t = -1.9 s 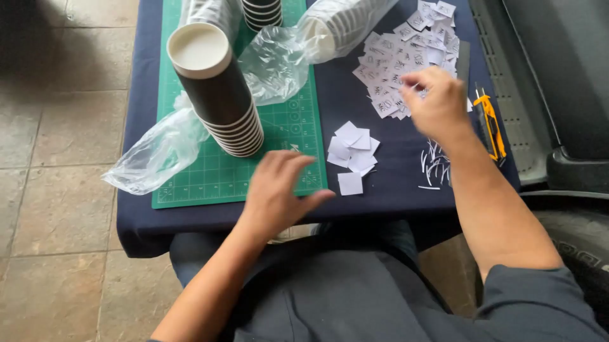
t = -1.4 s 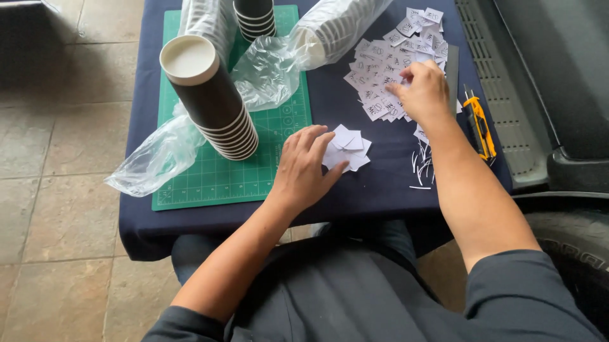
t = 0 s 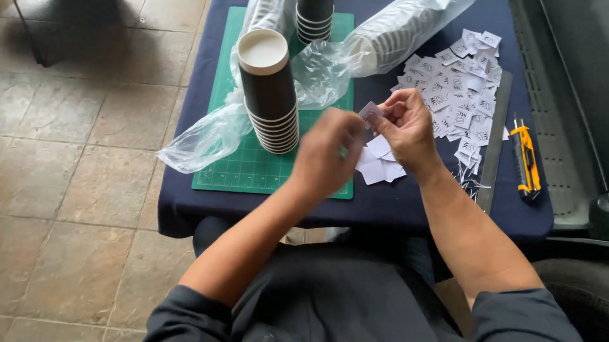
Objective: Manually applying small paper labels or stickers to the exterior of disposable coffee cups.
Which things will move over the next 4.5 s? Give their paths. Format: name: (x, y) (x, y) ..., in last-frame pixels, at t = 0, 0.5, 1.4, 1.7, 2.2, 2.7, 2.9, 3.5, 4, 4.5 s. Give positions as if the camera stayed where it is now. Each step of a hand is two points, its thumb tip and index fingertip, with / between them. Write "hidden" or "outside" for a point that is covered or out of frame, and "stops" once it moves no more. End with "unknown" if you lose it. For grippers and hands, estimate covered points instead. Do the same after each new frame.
white MC logo sticker: (371, 113) (359, 122) (355, 121) (355, 121) (357, 121) (356, 121) (356, 122) (356, 123) (356, 122) (346, 123)
left hand: (360, 134)/(361, 128) (346, 129)/(346, 134) (351, 131)/(352, 128) (351, 131)/(352, 129) (350, 131)/(351, 129) (349, 131)/(352, 129) (350, 131)/(352, 130) (347, 133)/(349, 130) stops
right hand: (367, 114)/(383, 104) (356, 124)/(368, 116) (353, 131)/(352, 128) (353, 133)/(350, 129) (355, 133)/(351, 129) (352, 133)/(351, 130) (353, 134)/(351, 129) (349, 133)/(348, 130) (350, 132)/(350, 128) (344, 137)/(349, 130)

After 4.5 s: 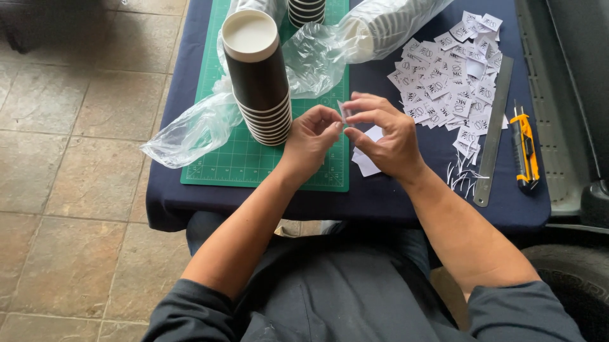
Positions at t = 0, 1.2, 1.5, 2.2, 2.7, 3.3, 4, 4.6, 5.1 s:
stack of black paper cups: (264, 103) (264, 103) (264, 103) (260, 106) (359, 90) (354, 81) (321, 84) (325, 86) (324, 88)
black paper cup: (255, 63) (255, 63) (255, 63) (232, 70) (298, 125) (332, 137) (328, 142) (324, 145) (324, 147)
white MC logo sticker: (344, 113) (352, 100) (356, 115) (382, 60) (433, 31) (417, 47) (348, 142) (334, 150) (332, 148)
left hand: (341, 123)/(342, 121) (344, 119)/(348, 111) (340, 140)/(348, 121) (259, 76)/(209, 32) (276, 100)/(297, 113) (354, 145)/(310, 99) (328, 128)/(331, 114) (319, 130)/(330, 116) (319, 131)/(330, 117)
right hand: (342, 129)/(346, 121) (371, 108)/(365, 107) (365, 113)/(366, 111) (377, 105)/(387, 74) (367, 128)/(408, 57) (333, 89)/(408, 57) (366, 142)/(362, 146) (348, 150)/(347, 156) (344, 149)/(344, 154)

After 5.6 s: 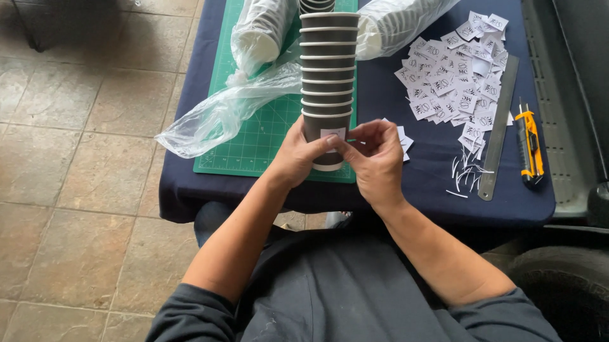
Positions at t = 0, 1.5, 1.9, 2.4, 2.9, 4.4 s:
stack of black paper cups: (327, 84) (365, 94) (437, 57) (335, 158) (319, 93) (310, 72)
black paper cup: (326, 141) (336, 150) (336, 164) (277, 48) (322, 61) (312, 30)
black paper cup: hidden hidden (386, 110) (350, 203) hidden (308, 116)
white MC logo sticker: (332, 138) (342, 157) (338, 171) (276, 48) hidden hidden
left hand: (339, 137)/(331, 116) (352, 149)/(332, 99) (343, 173)/(342, 149) (260, 51)/(291, 37) (338, 120)/(298, 58) (345, 132)/(346, 132)
right hand: (329, 142)/(354, 129) (337, 122)/(351, 90) (426, 90)/(385, 66) (336, 191)/(328, 157) (312, 133)/(337, 88) (361, 125)/(356, 121)

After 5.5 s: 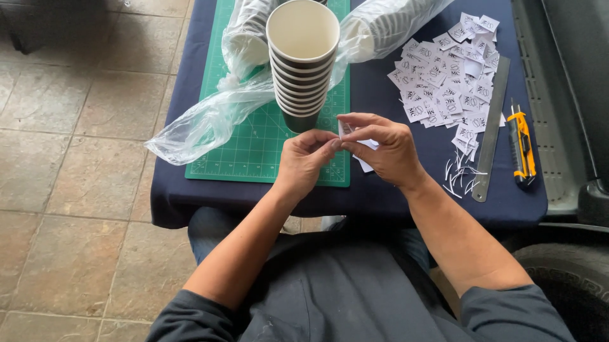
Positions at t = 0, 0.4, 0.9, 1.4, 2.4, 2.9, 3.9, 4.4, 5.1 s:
white MC logo sticker: (345, 130) (347, 130) (349, 131) (347, 132) (347, 131) (339, 132) (396, 89) (361, 108) (385, 94)
left hand: (342, 142)/(340, 138) (344, 142)/(342, 137) (343, 145)/(342, 140) (342, 145)/(341, 140) (342, 145)/(342, 140) (336, 144)/(335, 141) (356, 139)/(368, 136) (352, 142)/(374, 118) (305, 124)/(280, 121)
right hand: (338, 146)/(340, 140) (340, 144)/(342, 142) (344, 143)/(343, 143) (344, 144)/(344, 142) (343, 143)/(343, 142) (336, 154)/(339, 140) (412, 97)/(409, 99) (375, 111)/(371, 115) (395, 98)/(395, 97)

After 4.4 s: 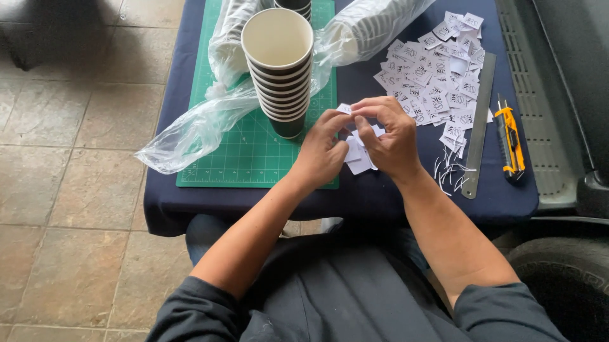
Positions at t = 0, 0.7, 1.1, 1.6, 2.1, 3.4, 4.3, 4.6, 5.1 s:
stack of black paper cups: (282, 83) (282, 83) (284, 73) (295, 71) (286, 70) (292, 72) (338, 98) (388, 67) (312, 130)
black paper cup: (277, 42) (277, 42) (282, 24) hidden hidden hidden (351, 41) outside (294, 82)
black paper cup: (287, 126) (287, 126) (288, 124) (304, 129) (299, 127) (302, 131) (319, 154) (323, 184) (232, 42)
white MC logo sticker: (344, 111) (368, 96) (371, 94) (362, 101) (312, 130) (306, 132) (326, 160) (322, 192) (239, 46)
left hand: (339, 144)/(359, 120) (289, 129)/(264, 127) (312, 112)/(285, 86) (311, 109)/(303, 93) (287, 99)/(299, 104) (303, 110)/(303, 104) (343, 165)/(314, 93) (331, 206)/(339, 154) (221, 38)/(242, 17)
right hand: (358, 114)/(355, 117) (378, 99)/(378, 98) (382, 98)/(382, 98) (373, 107)/(375, 107) (320, 134)/(319, 137) (314, 131)/(321, 106) (315, 131)/(315, 105) (365, 96)/(354, 74) (313, 176)/(312, 140)

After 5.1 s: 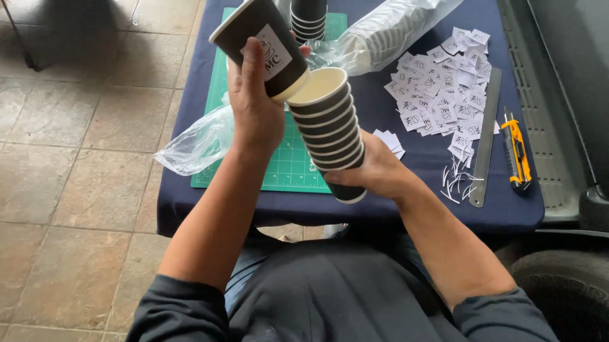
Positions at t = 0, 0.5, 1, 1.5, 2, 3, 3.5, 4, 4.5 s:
stack of black paper cups: (330, 135) (317, 115) (332, 92) stops
black paper cup: (262, 49) (286, 44) (338, 56) stops
white MC logo sticker: (267, 53) (313, 75) hidden hidden hidden hidden hidden hidden hidden
white MC logo sticker: hidden hidden hidden (413, 116) (396, 115) (359, 145) stops
left hand: (253, 45)/(270, 26) (304, 77)/(272, 23) (288, 118)/(272, 73) (379, 260)/(384, 254) (370, 168)/(371, 163) (356, 153)/(356, 146) (358, 154)/(357, 149) stops
right hand: (328, 179)/(327, 145) (304, 151)/(326, 111) (362, 134)/(366, 91) (414, 120)/(425, 115) (400, 109)/(409, 107) (354, 158)/(357, 150) (357, 157)/(358, 152) stops

